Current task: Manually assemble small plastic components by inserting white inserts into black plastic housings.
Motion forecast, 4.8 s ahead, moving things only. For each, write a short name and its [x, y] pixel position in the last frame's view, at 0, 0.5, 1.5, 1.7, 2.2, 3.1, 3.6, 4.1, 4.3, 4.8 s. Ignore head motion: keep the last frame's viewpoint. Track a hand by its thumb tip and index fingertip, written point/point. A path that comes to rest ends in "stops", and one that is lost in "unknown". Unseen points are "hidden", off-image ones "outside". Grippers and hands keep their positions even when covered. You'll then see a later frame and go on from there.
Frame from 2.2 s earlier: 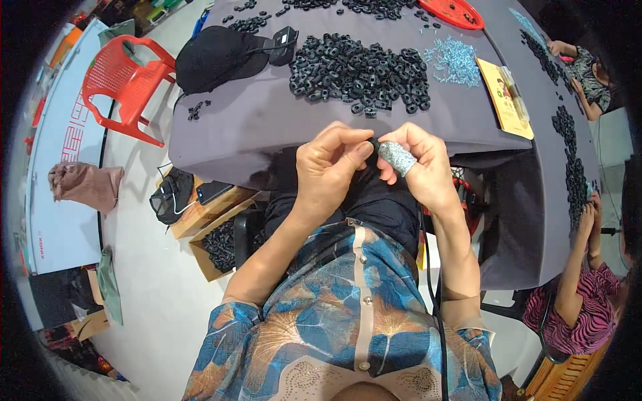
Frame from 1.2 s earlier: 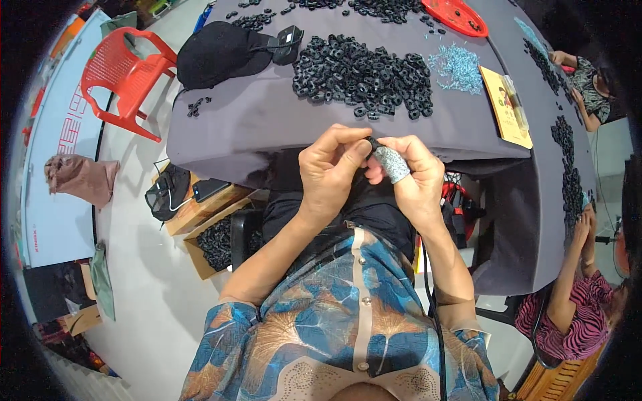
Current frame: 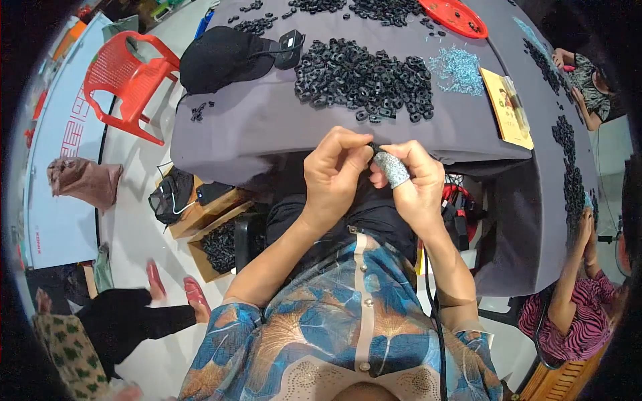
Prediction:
black plastic housing: [374, 149] [368, 148] [370, 153] [372, 154] [373, 149] [340, 138] [336, 122] [329, 137] [326, 139] [337, 155]
left hand: [368, 150]/[371, 140] [363, 145]/[367, 140] [365, 141]/[362, 121] [367, 146]/[364, 124] [361, 144]/[376, 129] [331, 131]/[339, 125] [322, 117]/[331, 109] [318, 121]/[323, 122] [318, 122]/[324, 127] [334, 140]/[335, 132]
right hand: [388, 159]/[383, 155] [378, 153]/[374, 153] [368, 167]/[369, 140] [367, 169]/[364, 142] [366, 166]/[368, 140] [369, 154]/[366, 137] [384, 143]/[378, 136] [390, 144]/[382, 135] [393, 142]/[389, 130] [384, 133]/[377, 117]

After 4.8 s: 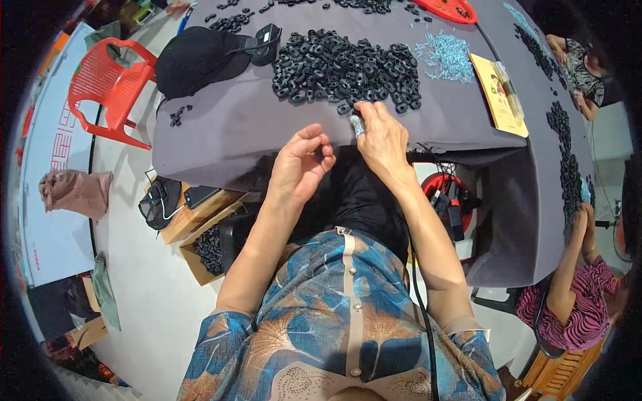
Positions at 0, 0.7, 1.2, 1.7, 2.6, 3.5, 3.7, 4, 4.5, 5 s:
black plastic housing: hidden hidden [340, 130] [334, 132] [332, 142] [341, 149] [343, 149] [335, 136] hidden hidden
pinch of small light-blue inserts: hidden hidden hidden hidden hidden hidden [427, 64] [363, 121] [339, 147] [317, 134]
left hand: [315, 137]/[316, 127] [324, 135]/[329, 131] [340, 136]/[346, 125] [332, 134]/[339, 128] [330, 142]/[337, 135] [338, 150]/[344, 145] [339, 149]/[346, 144] [334, 138]/[340, 125] [336, 139]/[339, 139] [310, 126]/[313, 130]
right hand: [369, 126]/[361, 109] [375, 125]/[368, 107] [357, 139]/[347, 124] [406, 101]/[402, 90] [425, 59]/[415, 48] [442, 64]/[436, 56] [436, 74]/[433, 67] [387, 129]/[376, 119] [361, 153]/[346, 143] [348, 169]/[340, 165]

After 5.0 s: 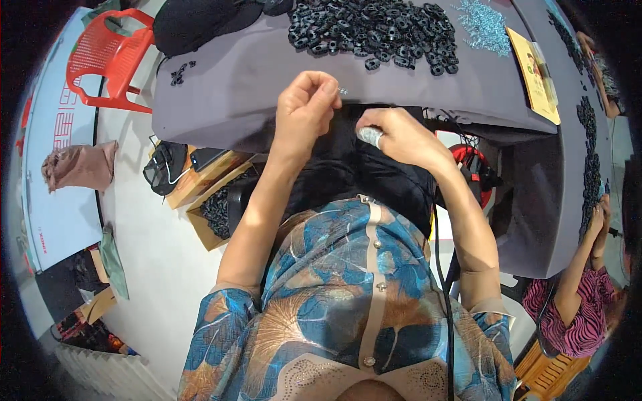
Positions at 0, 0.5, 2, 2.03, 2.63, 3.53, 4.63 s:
pinch of small light-blue inserts: [342, 91] [350, 93] [363, 102] [362, 102] [362, 99] [362, 94] hidden
left hand: [334, 81]/[337, 86] [337, 83]/[340, 88] [353, 90]/[356, 106] [352, 90]/[356, 106] [370, 110]/[369, 113] [353, 92]/[359, 104] [373, 112]/[374, 92]
right hand: [373, 133]/[364, 128] [375, 114]/[364, 103] [368, 112]/[367, 114] [370, 110]/[368, 113] [383, 119]/[385, 117] [439, 58]/[437, 62] [415, 113]/[398, 93]

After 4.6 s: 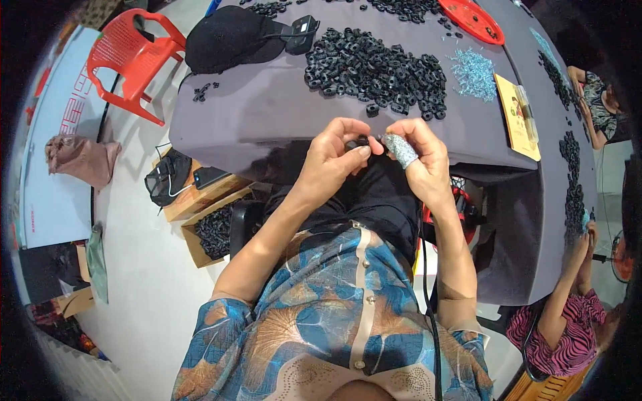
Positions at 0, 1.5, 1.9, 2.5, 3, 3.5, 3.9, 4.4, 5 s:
black plastic housing: [361, 141] [362, 146] [350, 129] [331, 120] [334, 123] [334, 123] [334, 124] [335, 119] [380, 142]
small black plastic insert: hidden hidden hidden hidden hidden hidden hidden [372, 62] [397, 132]
left hand: [370, 148]/[372, 132] [365, 148]/[361, 139] [351, 130]/[350, 122] [331, 123]/[330, 114] [333, 127]/[335, 116] [333, 126]/[335, 117] [335, 127]/[335, 117] [334, 123]/[335, 112] [377, 144]/[382, 128]
right hand: [405, 152]/[392, 134] [387, 160]/[373, 138] [403, 113]/[390, 98] [386, 37]/[378, 33] [375, 35]/[373, 33] [376, 36]/[373, 30] [378, 34]/[377, 29] [380, 58]/[369, 55] [408, 134]/[402, 121]

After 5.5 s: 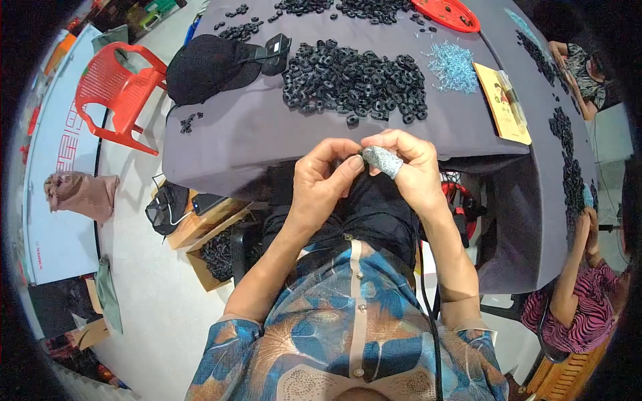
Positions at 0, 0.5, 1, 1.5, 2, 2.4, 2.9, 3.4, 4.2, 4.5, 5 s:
black plastic housing: [360, 155] [357, 151] [356, 153] [352, 149] [353, 151] [353, 147] [348, 144] [352, 146] stops
small black plastic insert: [373, 143] [370, 144] [367, 145] [370, 145] [360, 151] [363, 148] [365, 145] [362, 148] [359, 151] [360, 152] hidden
left hand: [359, 160]/[360, 150] [352, 156]/[353, 149] [352, 151]/[352, 143] [341, 146]/[346, 137] [344, 148]/[350, 139] [346, 149]/[351, 135] [340, 146]/[346, 133] [345, 148]/[348, 134] stops
right hand: [375, 153]/[365, 143] [377, 151]/[360, 140] [374, 152]/[366, 140] [384, 154]/[364, 137] [380, 163]/[367, 141] [382, 159]/[369, 138] [378, 158]/[365, 135] [376, 157]/[365, 140] [377, 157]/[363, 150] [372, 154]/[365, 154] [373, 161]/[361, 161]

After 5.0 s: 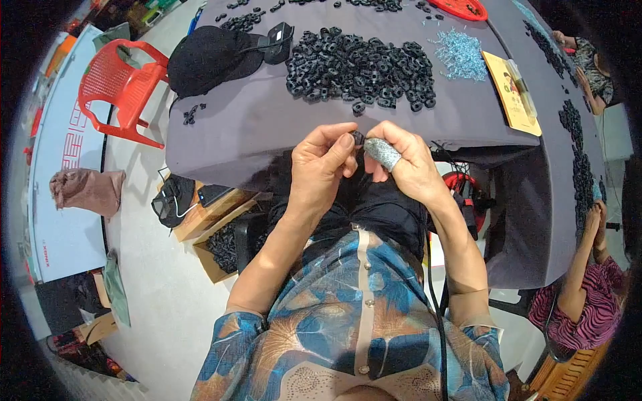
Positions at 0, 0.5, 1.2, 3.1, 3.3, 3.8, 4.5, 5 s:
right hand: [380, 150]/[368, 149] [382, 152]/[373, 142] [382, 153]/[371, 142] [391, 151]/[376, 134] [389, 155]/[377, 138] [386, 149]/[378, 143] [381, 158]/[366, 152] [375, 158]/[368, 145]

